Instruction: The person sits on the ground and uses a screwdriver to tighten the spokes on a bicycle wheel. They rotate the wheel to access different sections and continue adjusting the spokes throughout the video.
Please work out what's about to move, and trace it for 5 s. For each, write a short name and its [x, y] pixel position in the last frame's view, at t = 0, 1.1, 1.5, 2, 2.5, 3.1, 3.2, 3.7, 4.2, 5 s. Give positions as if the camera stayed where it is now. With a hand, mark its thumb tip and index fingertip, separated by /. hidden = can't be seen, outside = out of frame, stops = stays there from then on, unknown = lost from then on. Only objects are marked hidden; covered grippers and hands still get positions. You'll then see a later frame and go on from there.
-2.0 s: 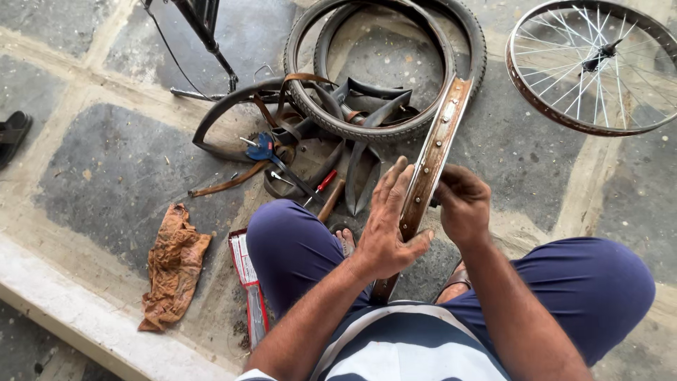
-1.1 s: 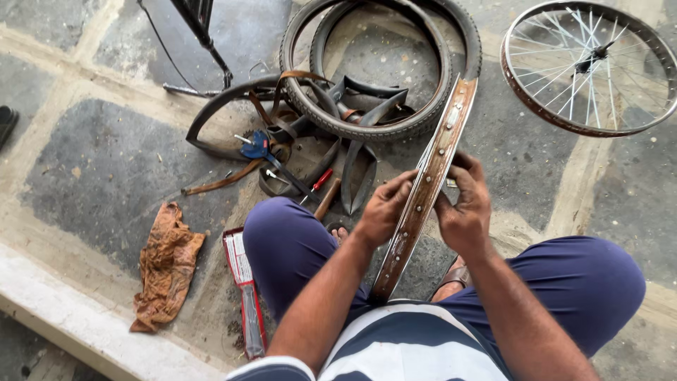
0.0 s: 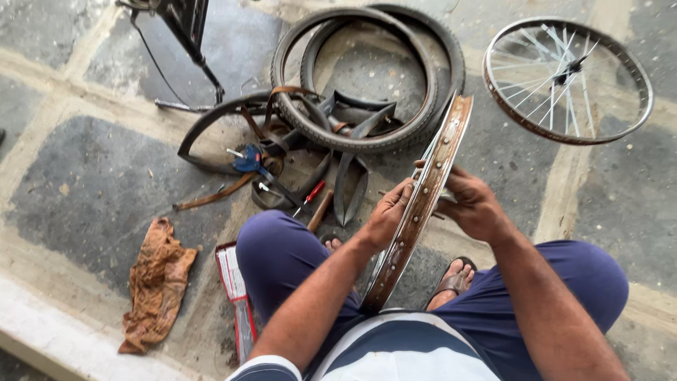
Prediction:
rusty spoked bicycle wheel: [424, 202] [421, 199] [418, 197] [422, 196] [424, 201] [407, 201] [405, 200] [406, 192] [405, 191] [403, 203]
left hand: [408, 187]/[427, 188] [389, 175]/[427, 182] [400, 187]/[418, 184] [407, 193]/[426, 188] [401, 162]/[413, 144] [414, 238]/[392, 172] [413, 235]/[390, 170] [420, 231]/[389, 170] [427, 228]/[389, 165] [424, 221]/[386, 162]
right hand: [428, 208]/[420, 181] [418, 205]/[415, 178] [410, 185]/[420, 177] [431, 198]/[433, 186] [427, 200]/[435, 200] [418, 202]/[411, 187] [424, 196]/[415, 190] [409, 202]/[422, 200] [405, 204]/[409, 184] [412, 203]/[397, 188]

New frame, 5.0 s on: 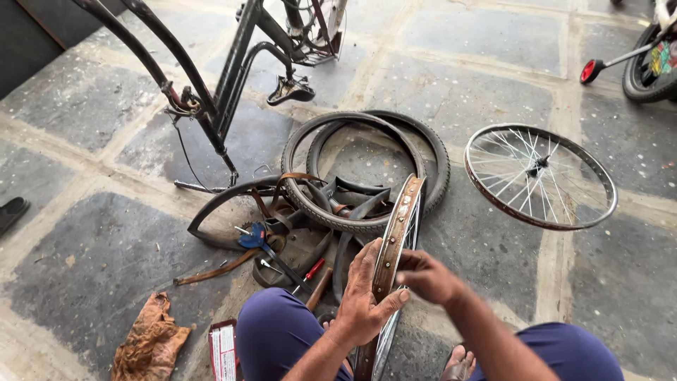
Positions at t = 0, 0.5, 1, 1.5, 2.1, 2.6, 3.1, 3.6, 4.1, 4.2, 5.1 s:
left hand: [407, 293]/[374, 239] [410, 301]/[380, 244] [414, 306]/[386, 247] [411, 302]/[384, 245] [412, 303]/[384, 244] [412, 302]/[382, 245] [414, 305]/[384, 247] [413, 307]/[383, 249] [408, 317]/[383, 250] [405, 318]/[383, 250] [389, 258]/[405, 266]
right hand: [398, 278]/[384, 264] [407, 277]/[402, 262] [396, 288]/[388, 278] [407, 282]/[393, 269] [412, 273]/[399, 258] [394, 282]/[403, 267] [397, 271]/[412, 265] [404, 282]/[391, 264] [413, 274]/[403, 267] [419, 273]/[412, 264] [399, 282]/[401, 255]

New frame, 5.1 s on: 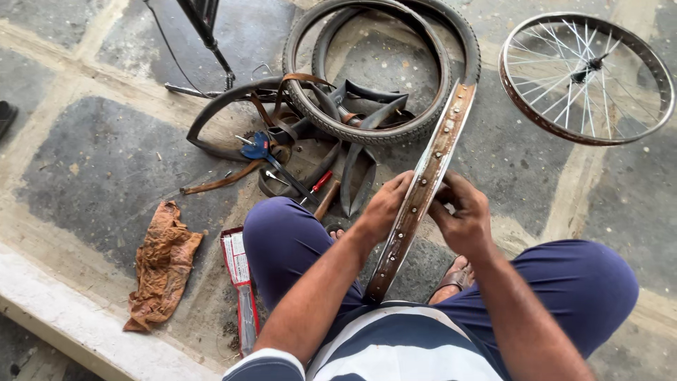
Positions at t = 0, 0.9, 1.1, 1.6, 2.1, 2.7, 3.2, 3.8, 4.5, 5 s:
rusty spoked bicycle wheel: [421, 192] [425, 204] [429, 192] [428, 193] [412, 188] [407, 186] [408, 185] stops
left hand: [416, 176]/[432, 185] [409, 176]/[425, 178] [413, 180]/[431, 175] [409, 172]/[426, 174] [428, 222]/[399, 153] [427, 220]/[394, 154] [426, 224]/[394, 159] [435, 191]/[401, 124] [415, 232]/[396, 168] [432, 227]/[401, 162]
right hand: [424, 202]/[430, 173] [427, 182]/[438, 181] [425, 185]/[434, 173] [423, 191]/[431, 171] [419, 212]/[418, 194] [422, 200]/[413, 191] [414, 214]/[401, 190] [423, 202]/[419, 201] [423, 195]/[408, 179] [409, 185]/[427, 183]

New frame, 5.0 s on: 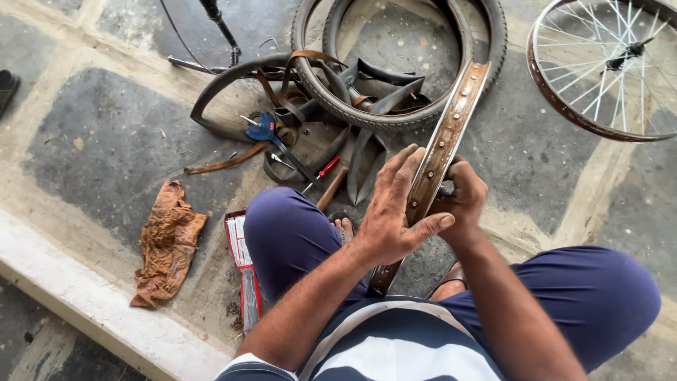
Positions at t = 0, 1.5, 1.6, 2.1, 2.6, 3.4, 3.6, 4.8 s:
rusty spoked bicycle wheel: [427, 178] [435, 183] [437, 182] [436, 185] [437, 188] [426, 199] [430, 190] [435, 185]
left hand: [447, 223]/[417, 151] [452, 229]/[426, 157] [452, 229]/[428, 156] [453, 233]/[426, 158] [453, 233]/[427, 163] [431, 161]/[445, 165] [420, 163]/[440, 161] [425, 168]/[443, 164]
right hand: [422, 175]/[443, 174] [462, 183]/[440, 171] [449, 192]/[433, 173] [449, 172]/[439, 165] [460, 163]/[456, 147] [441, 182]/[442, 153] [449, 150]/[450, 153] [434, 169]/[446, 154]

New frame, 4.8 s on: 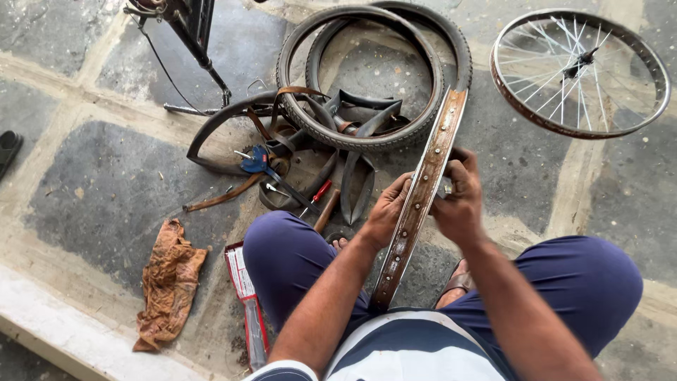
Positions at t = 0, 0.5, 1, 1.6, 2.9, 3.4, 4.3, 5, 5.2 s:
rusty spoked bicycle wheel: [419, 198] [416, 201] [424, 202] [426, 201] [412, 196] [411, 193] [409, 197] stops
left hand: [408, 183]/[424, 178] [404, 180]/[421, 177] [417, 177]/[435, 188] [412, 194]/[427, 184] [420, 230]/[400, 163] [422, 230]/[400, 163] [433, 232]/[393, 167] stops
right hand: [416, 183]/[424, 168] [412, 179]/[429, 172] [425, 203]/[417, 172] [426, 187]/[434, 174] [423, 187]/[418, 180] [425, 201]/[406, 186] [420, 205]/[408, 183] [414, 204]/[402, 176] [409, 193]/[428, 189]

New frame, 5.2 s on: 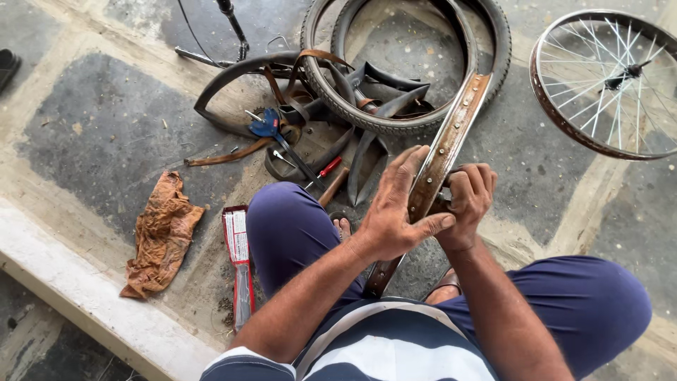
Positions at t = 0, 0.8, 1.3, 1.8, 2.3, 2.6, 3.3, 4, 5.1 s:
left hand: [449, 223]/[418, 148] [453, 223]/[422, 146] [455, 223]/[425, 148] [453, 224]/[422, 150] [453, 222]/[418, 148] [451, 221]/[415, 149] [453, 222]/[418, 148] [455, 222]/[419, 151] [442, 230]/[431, 156]
right hand: [429, 182]/[450, 181] [427, 190]/[442, 174] [430, 187]/[453, 177] [441, 193]/[427, 173] [435, 190]/[440, 178] [440, 190]/[427, 165] [444, 188]/[434, 173] [432, 193]/[443, 174] [454, 189]/[451, 179]

